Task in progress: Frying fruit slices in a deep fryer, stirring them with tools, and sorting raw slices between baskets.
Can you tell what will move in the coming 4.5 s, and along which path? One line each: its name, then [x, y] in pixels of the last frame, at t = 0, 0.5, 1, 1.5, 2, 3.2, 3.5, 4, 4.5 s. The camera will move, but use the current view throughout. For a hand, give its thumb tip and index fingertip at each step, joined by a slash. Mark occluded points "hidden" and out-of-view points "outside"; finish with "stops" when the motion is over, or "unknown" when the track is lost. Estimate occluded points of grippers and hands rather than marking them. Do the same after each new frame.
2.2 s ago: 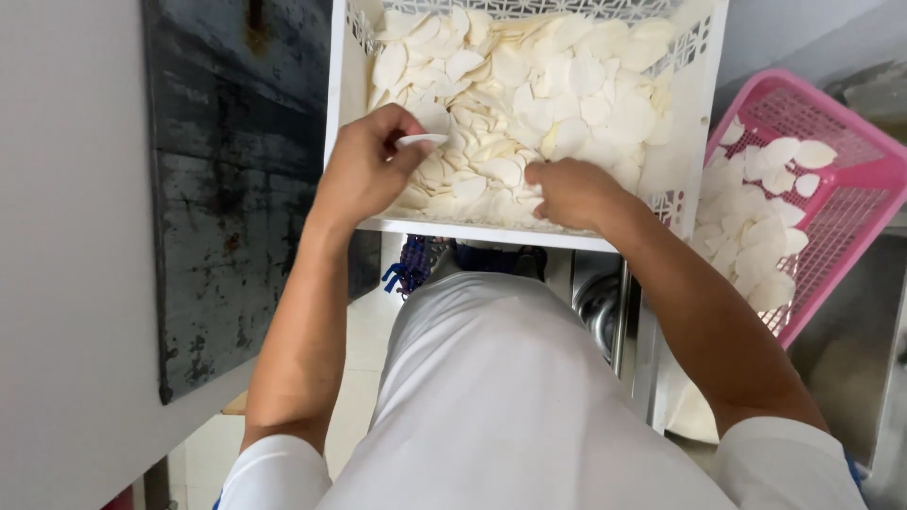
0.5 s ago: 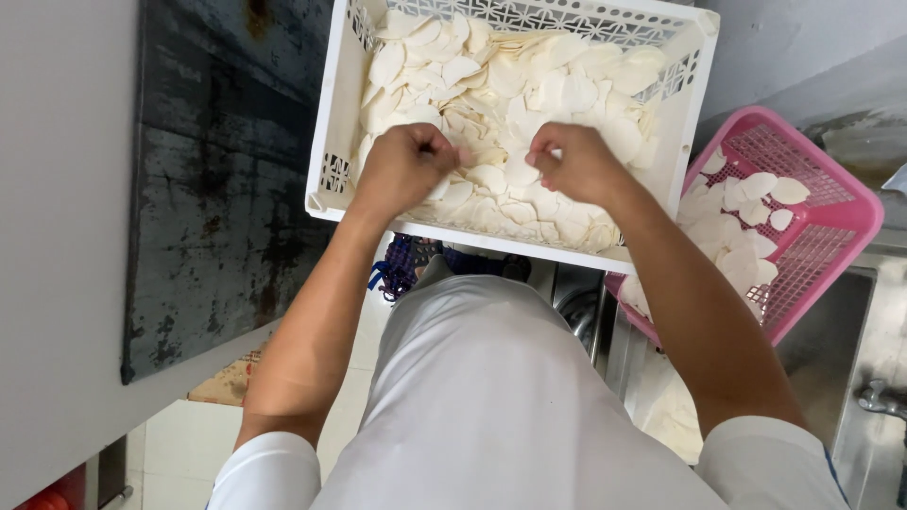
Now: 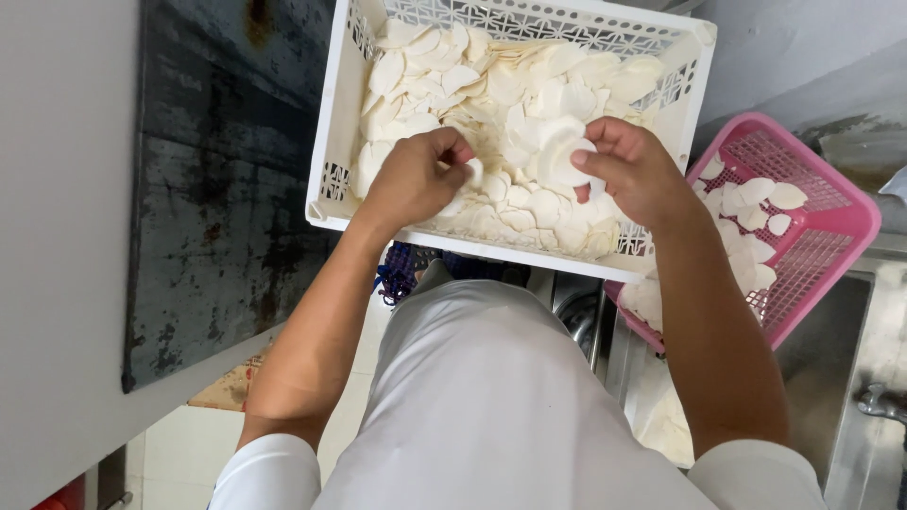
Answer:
small bunch of white slices: [469, 174] [542, 200] [751, 237] [774, 259] [778, 291] hidden hidden hidden hidden
few white fruit slices: [570, 160] [593, 194] hidden hidden hidden hidden hidden hidden hidden
left hand: [464, 175]/[469, 163] [575, 184]/[575, 182] [740, 238]/[734, 239] [760, 257]/[753, 266] [777, 292]/[758, 293] [561, 152]/[579, 120] [434, 164]/[450, 130] [476, 160]/[478, 164] [495, 138]/[507, 132]
right hand: [578, 160]/[574, 153] [589, 194]/[600, 175] [775, 273]/[801, 255] [813, 297]/[806, 295] [788, 295]/[805, 273] [752, 256]/[759, 255] [735, 234]/[739, 223] [689, 221]/[694, 205] [700, 220]/[701, 210]

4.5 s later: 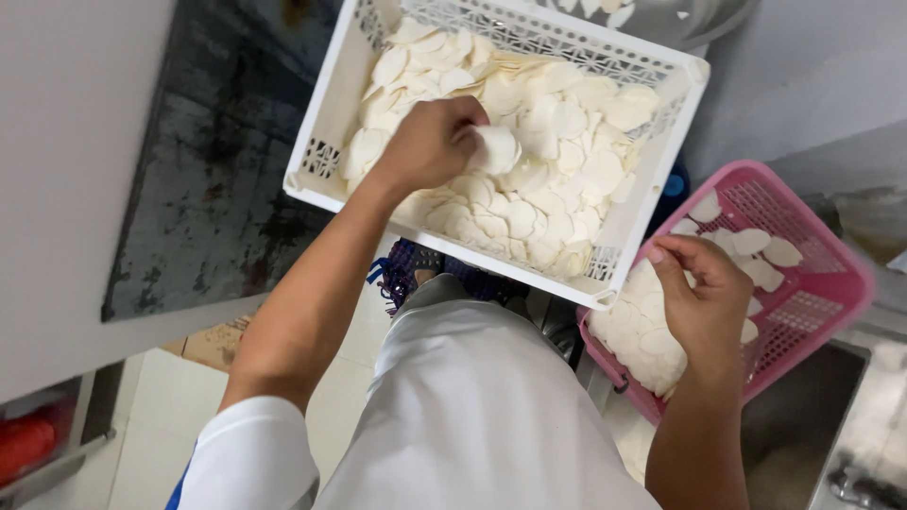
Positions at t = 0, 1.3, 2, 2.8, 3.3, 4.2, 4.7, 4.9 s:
bunch of white slices: [492, 147] [741, 295] [741, 304] [736, 304] [780, 304] hidden hidden hidden
left hand: [467, 137]/[482, 134] [740, 299]/[759, 287] [730, 302]/[761, 295] [747, 293]/[756, 293] [762, 318]/[764, 311] [566, 133]/[572, 118] [499, 159]/[527, 147] [514, 164]/[531, 161]
right hand: [654, 250]/[656, 241] [737, 327]/[759, 320] [760, 340]/[746, 343] [747, 328]/[738, 318] [799, 350]/[770, 352] [769, 318]/[762, 317] [726, 288]/[717, 288] [729, 298]/[720, 298]

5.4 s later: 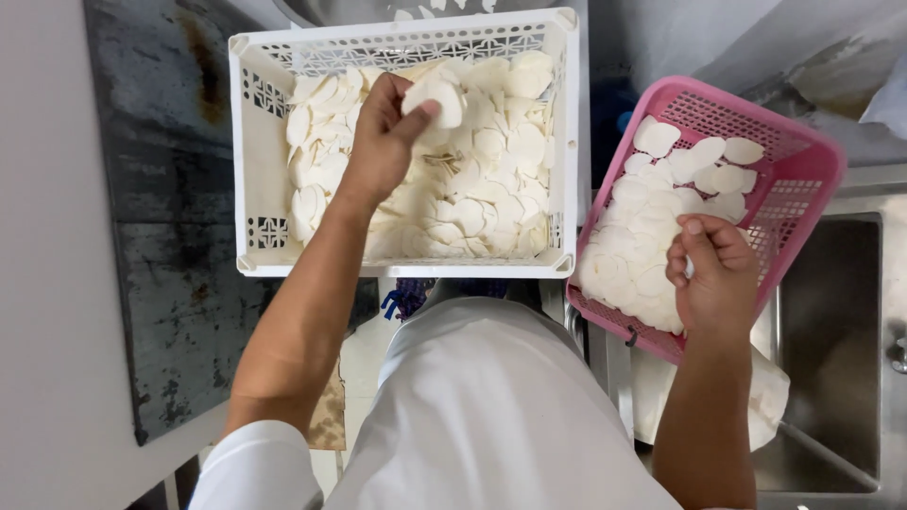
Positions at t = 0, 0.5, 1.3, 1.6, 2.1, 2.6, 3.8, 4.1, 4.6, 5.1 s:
bunch of white slices: [434, 103] [652, 182] [700, 224] [689, 225] [697, 219] [694, 223] [691, 230] [681, 224] [663, 213] [552, 187]
broken white slice scraps: [689, 265] [692, 209] [774, 255] hidden hidden hidden [751, 244] [748, 259] [725, 241] hidden
left hand: [434, 103]/[420, 102] [668, 196]/[661, 162] [714, 236]/[722, 210] [693, 241]/[711, 213] [702, 232]/[716, 201] [702, 237]/[719, 207] [686, 264]/[702, 234] [687, 253]/[700, 224] [679, 240]/[681, 205] [573, 199]/[565, 173]
right hand: [688, 221]/[680, 222] [683, 207]/[676, 210] [743, 227]/[749, 223] [736, 231]/[734, 237] [702, 241]/[705, 249] [707, 239]/[709, 246] [727, 233]/[727, 237] [780, 227]/[743, 235] [731, 214]/[730, 214] outside

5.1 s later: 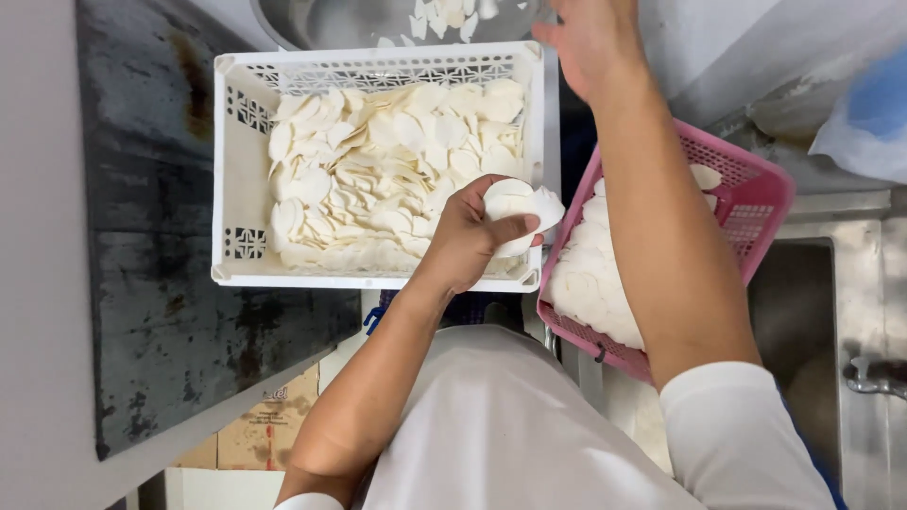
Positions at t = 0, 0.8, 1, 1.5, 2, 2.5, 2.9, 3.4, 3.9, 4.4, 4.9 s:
bunch of white slices: [519, 211] [678, 249] [671, 256] [666, 257] [666, 252] [668, 249] [675, 251] hidden hidden hidden hidden
left hand: [538, 223]/[531, 199] [688, 281]/[699, 251] [666, 279]/[696, 252] [669, 268]/[688, 247] [667, 273]/[678, 254] [670, 267]/[687, 251] [673, 254]/[679, 249] [506, 181]/[512, 170] [395, 173]/[391, 159] [445, 137]/[479, 122] [452, 170]/[475, 155]
right hand: outside [694, 275]/[708, 266] [697, 274]/[715, 262] [668, 274]/[693, 253] [679, 276]/[718, 255] [686, 271]/[712, 256] [711, 260]/[742, 257] [688, 237]/[691, 231] [483, 35]/outside [652, 240]/[653, 221] [666, 268]/[668, 253]

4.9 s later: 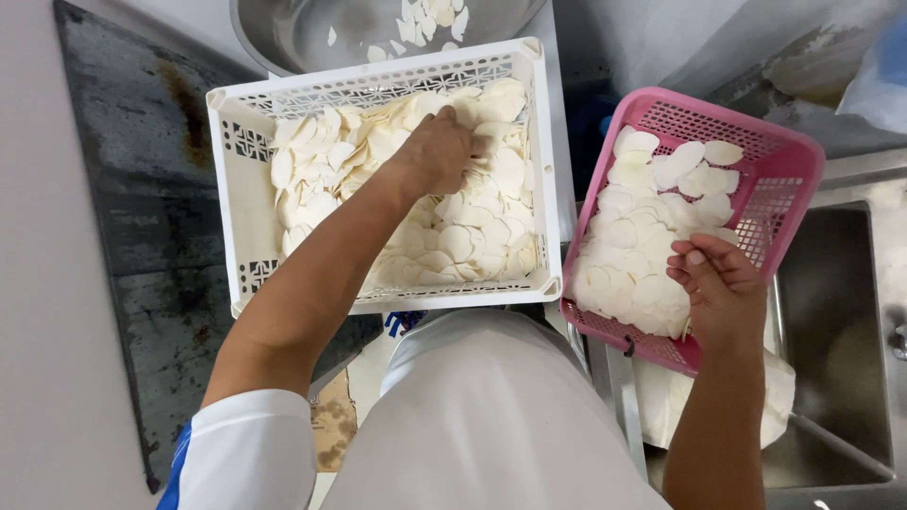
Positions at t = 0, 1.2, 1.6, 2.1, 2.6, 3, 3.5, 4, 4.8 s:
bunch of white slices: hidden [658, 235] [652, 240] [664, 250] [650, 253] [655, 251] [658, 252] [664, 244] [670, 240]
left hand: [456, 174]/[478, 155] [659, 253]/[664, 220] [659, 254]/[666, 220] [674, 270]/[676, 237] [655, 272]/[660, 237] [656, 279]/[665, 236] [659, 270]/[672, 234] [671, 257]/[676, 226] [694, 252]/[700, 230]
right hand: [691, 255]/[692, 238] [684, 239]/[698, 227] [724, 258]/[734, 248] [688, 262]/[704, 254] [678, 266]/[702, 242] [702, 255]/[707, 249] [690, 262]/[726, 242] [710, 261]/[725, 244] [729, 251]/[755, 241]

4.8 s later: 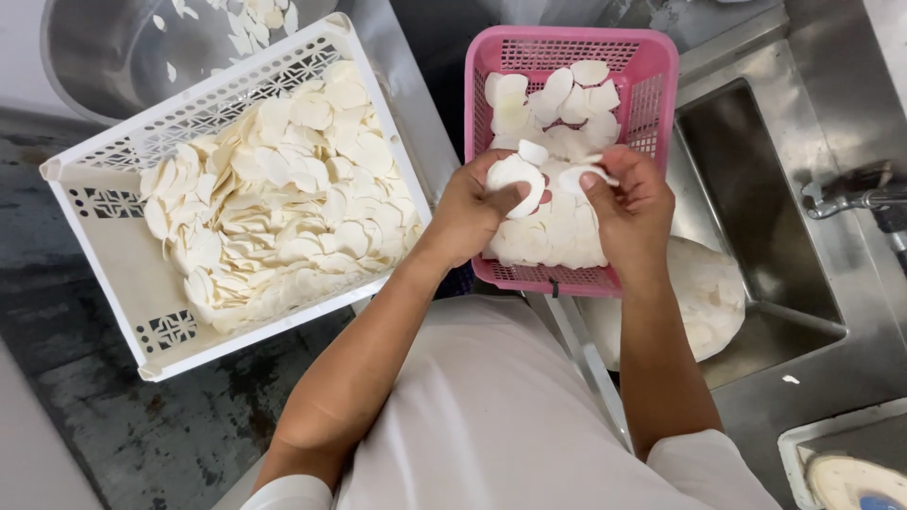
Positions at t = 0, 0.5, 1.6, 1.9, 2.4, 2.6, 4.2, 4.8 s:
bunch of white slices: [516, 180] [522, 183] [514, 169] [522, 174] [513, 169] [520, 161] hidden hidden
left hand: [539, 185]/[541, 162] [534, 179]/[531, 162] [535, 187]/[531, 160] [521, 177]/[529, 163] [531, 162]/[551, 156] [540, 165]/[538, 132] [161, 270]/[160, 252] [352, 169]/[339, 126]
right hand: [583, 173]/[605, 156] [571, 181]/[579, 179] [557, 203]/[576, 173] [597, 161]/[590, 157] [612, 167]/[609, 157] [635, 169]/[637, 157] unknown

